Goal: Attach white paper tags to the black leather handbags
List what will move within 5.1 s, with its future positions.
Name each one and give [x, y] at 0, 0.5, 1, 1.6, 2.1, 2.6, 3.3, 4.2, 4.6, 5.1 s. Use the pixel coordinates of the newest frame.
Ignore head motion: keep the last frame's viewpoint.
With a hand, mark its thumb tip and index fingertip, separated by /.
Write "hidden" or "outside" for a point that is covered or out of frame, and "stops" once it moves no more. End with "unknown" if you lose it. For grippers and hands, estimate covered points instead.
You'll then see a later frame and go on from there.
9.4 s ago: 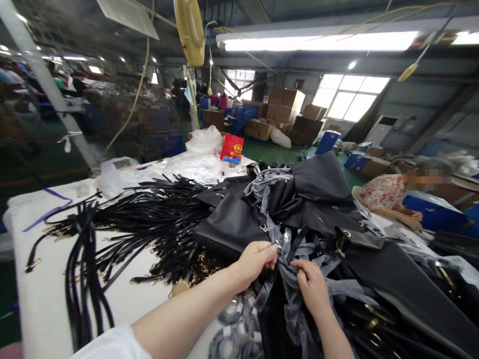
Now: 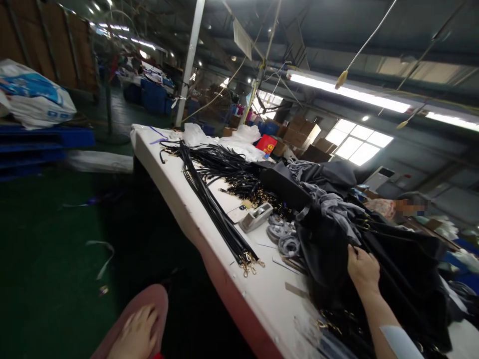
black leather handbag with wrapped handles: [328, 257] [339, 309] [296, 302] outside [308, 334] [290, 296] [292, 303] [288, 307] [289, 308] [285, 297]
left hand: [152, 333]/[156, 314] [158, 317]/[159, 310] unknown
right hand: [350, 247]/[348, 248] [410, 297]/[403, 287] [310, 308]/[320, 302] outside [392, 350]/[394, 350] [317, 307]/[326, 299] [332, 342]/[325, 332] outside outside/[293, 352] outside

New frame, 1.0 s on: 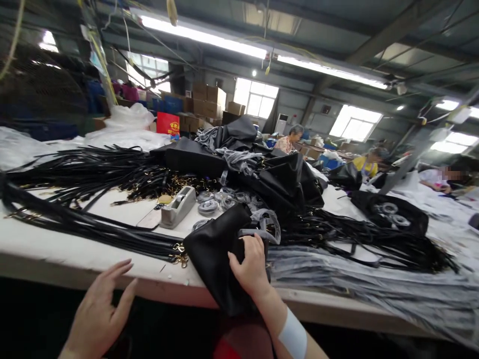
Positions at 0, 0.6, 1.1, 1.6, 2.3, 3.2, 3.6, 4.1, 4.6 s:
black leather handbag with wrapped handles: [223, 257] [226, 310] [230, 275] [227, 254] [232, 257] [232, 261] [229, 262] [221, 259] [217, 269]
right hand: [232, 254]/[237, 244] [263, 290]/[266, 288] [276, 239]/[280, 238] [244, 246]/[251, 235] [259, 260]/[257, 256] [247, 308]/[239, 298] [245, 302]/[240, 289] [253, 297]/[251, 284] unknown

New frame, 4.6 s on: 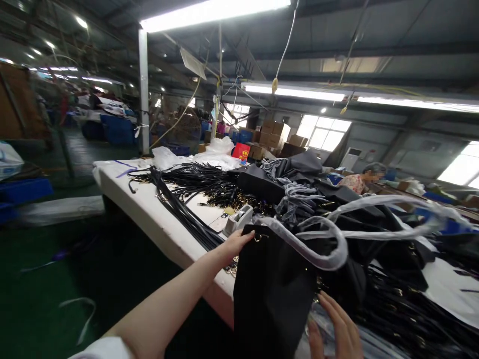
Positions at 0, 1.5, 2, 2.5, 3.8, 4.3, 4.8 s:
black leather handbag with wrapped handles: [273, 294] [270, 319] [269, 322] [268, 325] [259, 312] [263, 294] [272, 290]
black leather handbag, second: [337, 264] [337, 264] [337, 264] [337, 264] [337, 264] [331, 247] [334, 224]
left hand: [259, 231]/[260, 237] outside unknown

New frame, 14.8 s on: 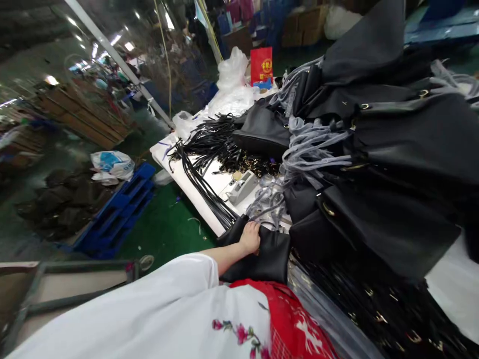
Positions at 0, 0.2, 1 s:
black leather handbag with wrapped handles: [254, 254] [250, 250] [236, 236]
black leather strap: hidden [373, 296] [331, 299]

